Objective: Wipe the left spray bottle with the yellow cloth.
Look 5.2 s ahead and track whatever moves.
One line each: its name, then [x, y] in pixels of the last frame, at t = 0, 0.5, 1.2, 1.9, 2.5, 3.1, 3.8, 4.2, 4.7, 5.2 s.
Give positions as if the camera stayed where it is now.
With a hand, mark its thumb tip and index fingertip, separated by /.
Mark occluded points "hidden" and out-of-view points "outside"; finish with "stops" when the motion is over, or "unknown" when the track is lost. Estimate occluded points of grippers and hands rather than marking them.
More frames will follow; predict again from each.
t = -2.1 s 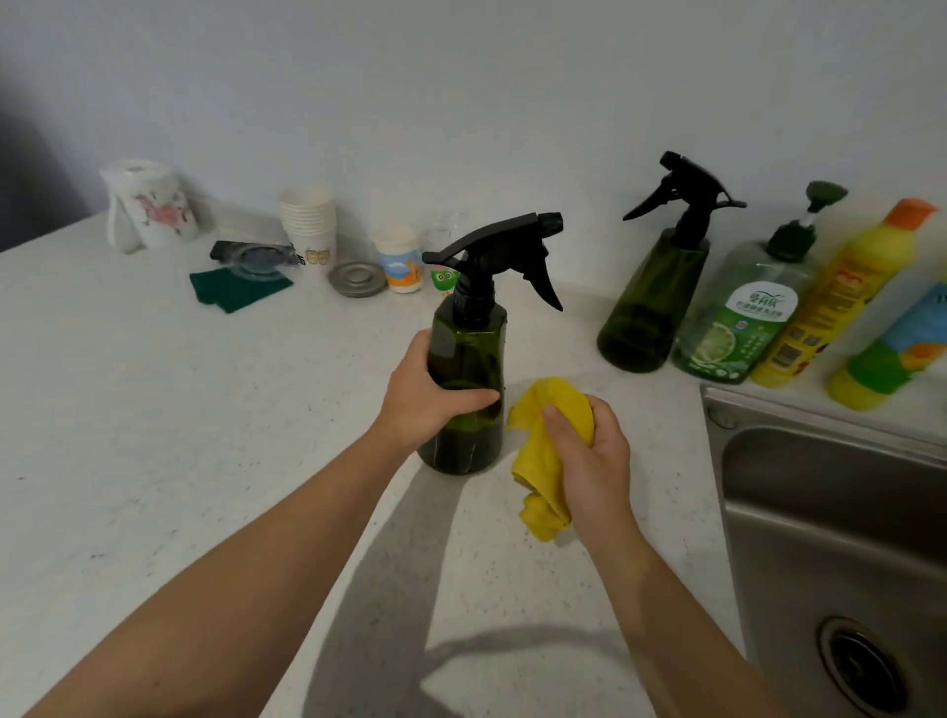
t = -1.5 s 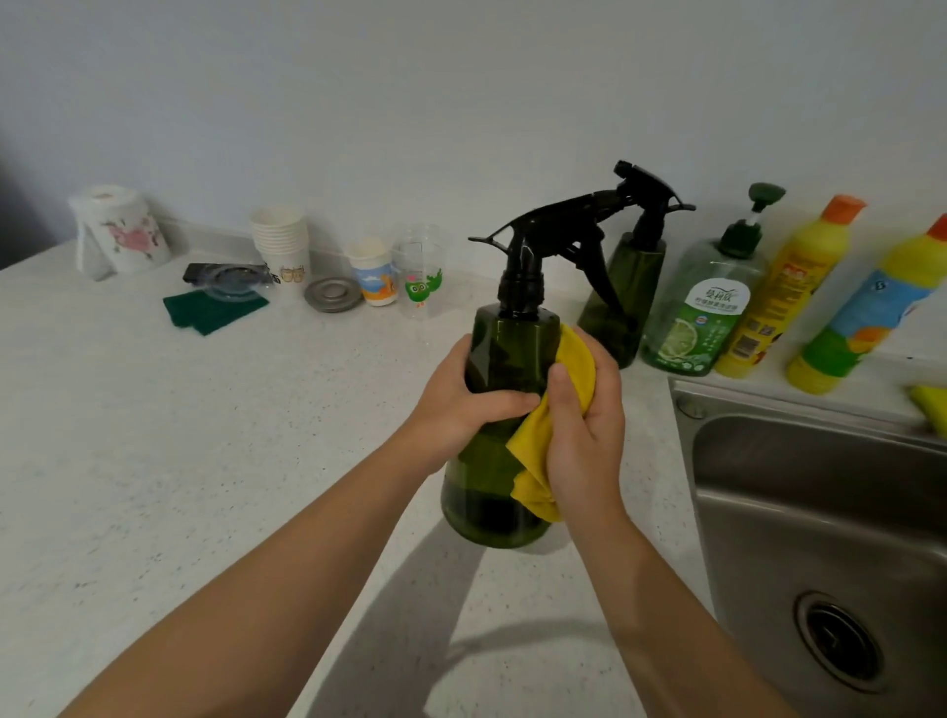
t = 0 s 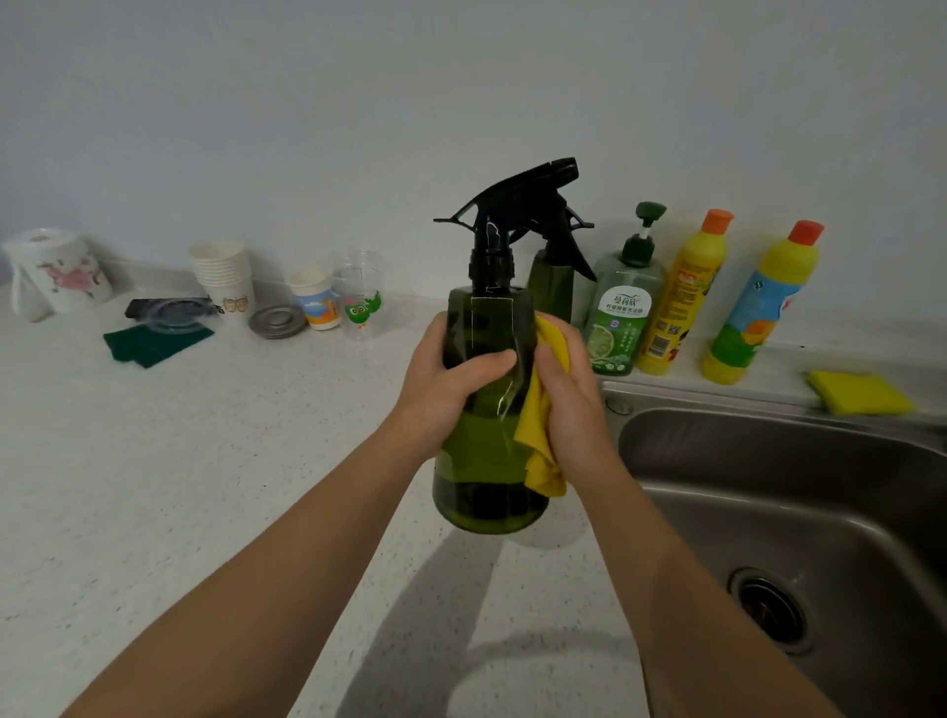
dark green spray bottle: [490, 383] [482, 383] [507, 434] [551, 431] [586, 433] [550, 401] [481, 375] [458, 355] [486, 386] [485, 423]
yellow cloth: [540, 410] [508, 430] [530, 419] [577, 472] [617, 442] [583, 394] [529, 417] [499, 450] [512, 430] [522, 393]
left hand: [512, 353]/[496, 312] [517, 334]/[484, 321] [524, 374]/[517, 354] [549, 410]/[550, 382] [613, 420]/[602, 384] [567, 360]/[565, 347] [504, 339]/[489, 311] [480, 305]/[456, 297] [499, 343]/[503, 335] [512, 373]/[501, 350]
right hand: [527, 339]/[519, 309] [487, 409]/[519, 346] [528, 374]/[531, 348] [590, 423]/[600, 380] [612, 422]/[634, 375] [576, 376]/[573, 324] [526, 344]/[511, 312] [483, 420]/[504, 363] [503, 383]/[541, 327] [526, 328]/[517, 305]

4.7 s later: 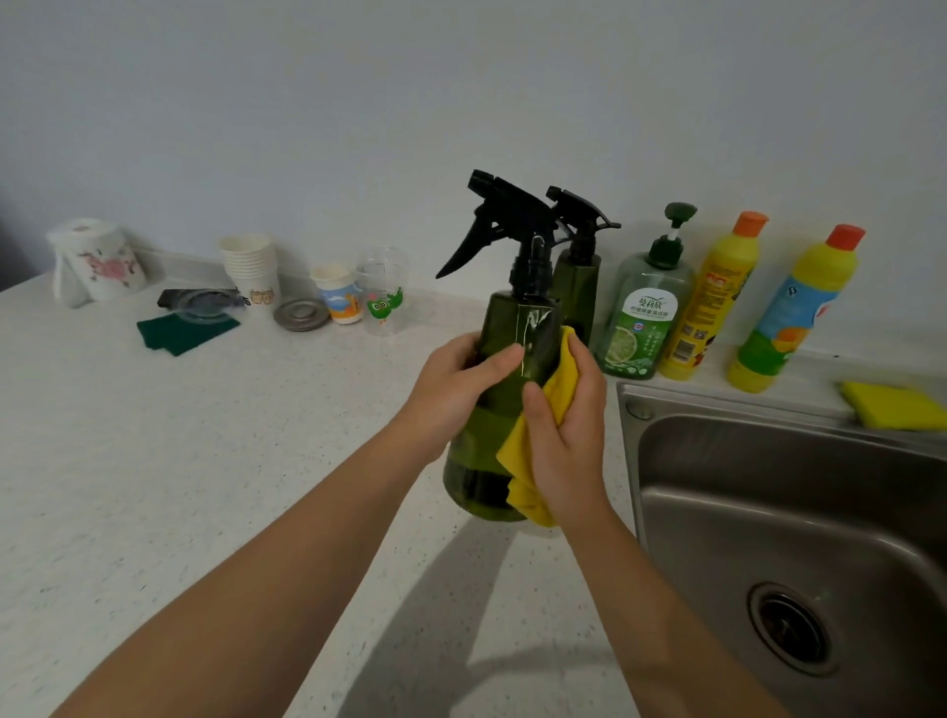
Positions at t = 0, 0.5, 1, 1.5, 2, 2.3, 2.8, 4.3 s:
dark green spray bottle: [506, 385] [504, 422] [481, 399] [517, 408] [530, 413] [531, 412] [549, 422] [541, 394]
yellow cloth: [531, 431] [542, 394] [511, 458] [527, 439] [563, 419] [562, 428] [574, 427] [585, 428]
left hand: [521, 342]/[525, 335] [533, 373]/[523, 350] [503, 331]/[487, 329] [515, 352]/[521, 339] [541, 375]/[542, 346] [548, 373]/[546, 345] [547, 372]/[560, 364] [558, 364]/[558, 352]
right hand: [524, 383]/[564, 327] [549, 328]/[541, 305] [491, 452]/[499, 393] [527, 405]/[556, 357] [554, 354]/[556, 333] [564, 362]/[559, 333] [569, 401]/[594, 348] [576, 393]/[592, 339]

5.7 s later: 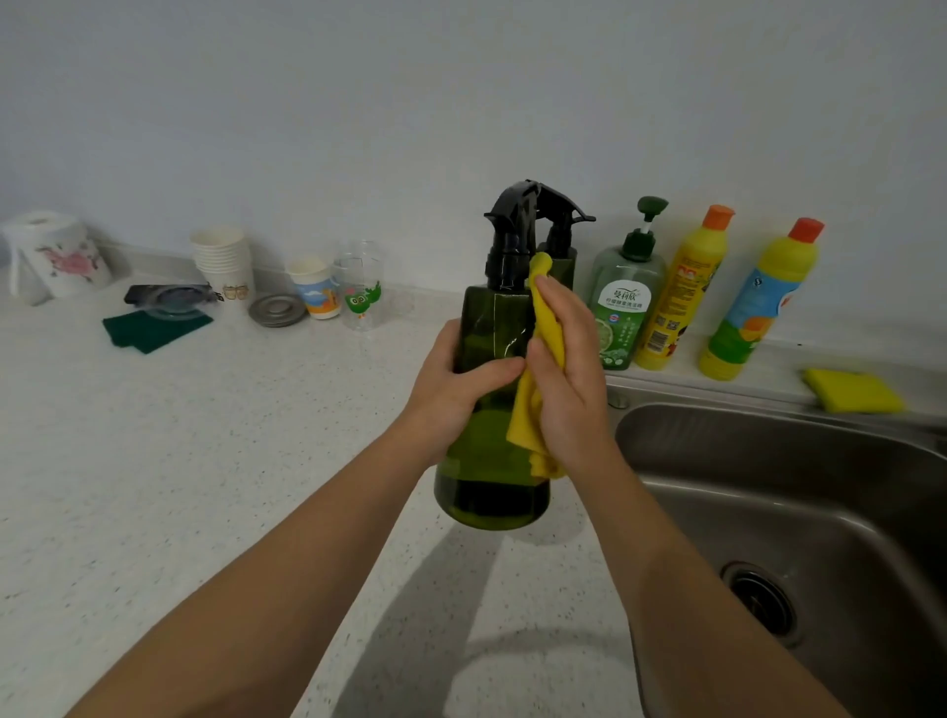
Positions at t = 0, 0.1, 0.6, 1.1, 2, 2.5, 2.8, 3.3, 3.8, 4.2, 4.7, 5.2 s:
dark green spray bottle: [496, 385] [483, 381] [492, 387] [514, 425] [548, 436] [584, 439] [560, 433] [521, 419] [554, 425] [562, 443] [561, 454] [587, 464]
yellow cloth: [534, 373] [523, 399] [508, 440] [535, 408] [569, 462] [618, 452] [586, 488] [543, 437] [579, 454] [599, 504] [596, 469] [717, 468]
left hand: [529, 354]/[506, 318] [506, 348]/[488, 316] [506, 345]/[494, 328] [521, 390]/[511, 346] [536, 406]/[544, 374] [605, 429]/[599, 392] [583, 405]/[574, 382] [511, 373]/[525, 361] [556, 403]/[561, 379] [557, 425]/[549, 389] [577, 413]/[591, 377] [627, 439]/[590, 393]
right hand: [529, 331]/[534, 277] [515, 373]/[518, 314] [494, 424]/[511, 364] [529, 362]/[532, 324] [574, 416]/[599, 367] [624, 407]/[643, 358] [578, 462]/[601, 419] [537, 412]/[563, 361] [567, 433]/[600, 390] [598, 471]/[611, 423] [591, 442]/[613, 386] [733, 427]/[763, 384]

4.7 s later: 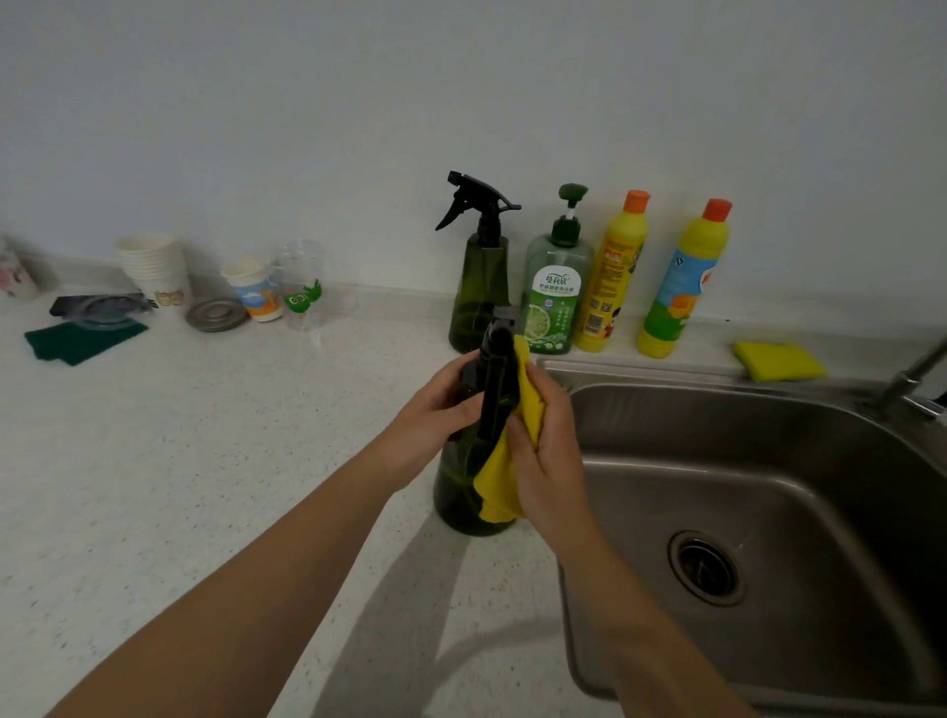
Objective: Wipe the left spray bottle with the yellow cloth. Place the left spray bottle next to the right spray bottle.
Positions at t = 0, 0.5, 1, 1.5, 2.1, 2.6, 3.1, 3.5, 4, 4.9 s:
dark green spray bottle: [479, 429] [503, 436] [508, 461] [521, 464] [539, 470] [525, 479] [467, 461] [382, 442] [397, 440] [406, 444]
yellow cloth: [509, 440] [611, 428] [567, 467] [612, 485] [630, 402] [553, 440] [528, 389] [420, 346] [460, 371] [473, 520]
left hand: [493, 389]/[505, 354] [538, 410]/[506, 369] [527, 421]/[525, 376] [527, 440]/[508, 399] [573, 459]/[547, 389] [591, 482]/[530, 381] [499, 449]/[465, 382] [401, 412]/[386, 361] [414, 426]/[400, 369] [430, 442]/[400, 383]
right hand: [504, 414]/[521, 359] [622, 388]/[642, 344] [541, 391]/[580, 335] [589, 414]/[598, 376] [588, 348]/[591, 294] [497, 377]/[520, 363] [490, 331]/[492, 281] [412, 310]/[410, 258] [458, 352]/[472, 318] [483, 437]/[507, 402]

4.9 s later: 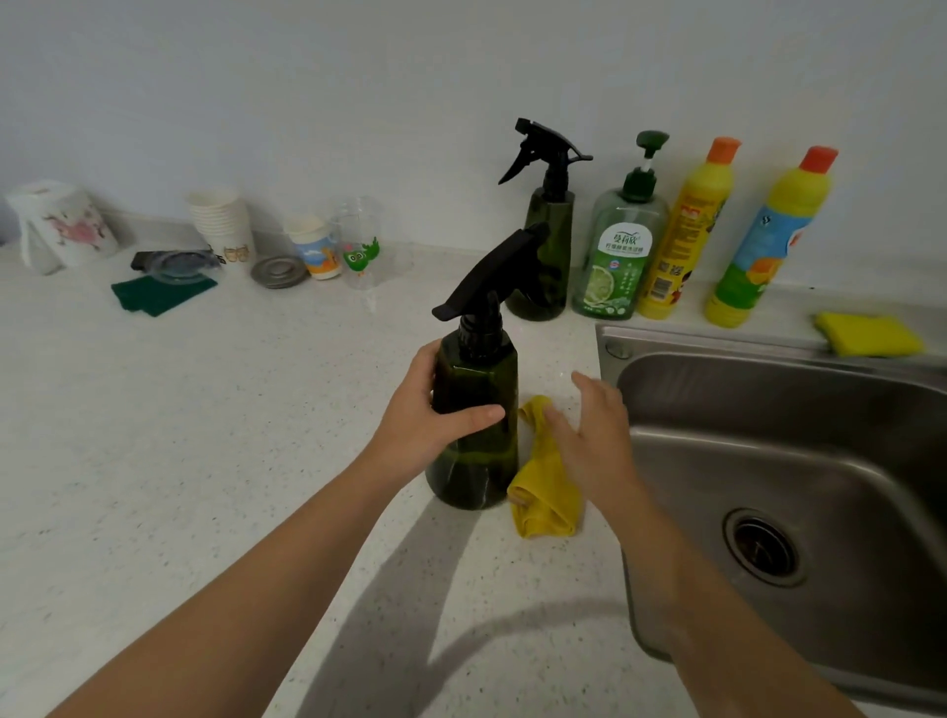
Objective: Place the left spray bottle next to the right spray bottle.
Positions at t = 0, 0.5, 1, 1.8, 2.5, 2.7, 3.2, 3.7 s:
dark green spray bottle: [475, 400] [476, 384] [477, 370] [476, 380] [480, 387] [480, 387] [446, 324] [445, 242]
left hand: [499, 399]/[469, 338] [524, 396]/[489, 319] [511, 388]/[509, 335] [502, 401]/[509, 331] [486, 427]/[461, 356] [487, 458]/[458, 383] [450, 377]/[422, 322] [444, 295]/[428, 246]
right hand: [547, 399]/[571, 365] [440, 301]/[530, 225] [438, 294]/[507, 212] [488, 293]/[454, 241] [495, 365]/[525, 293] [472, 435]/[500, 362] [441, 359]/[468, 296] [440, 277]/[465, 244]

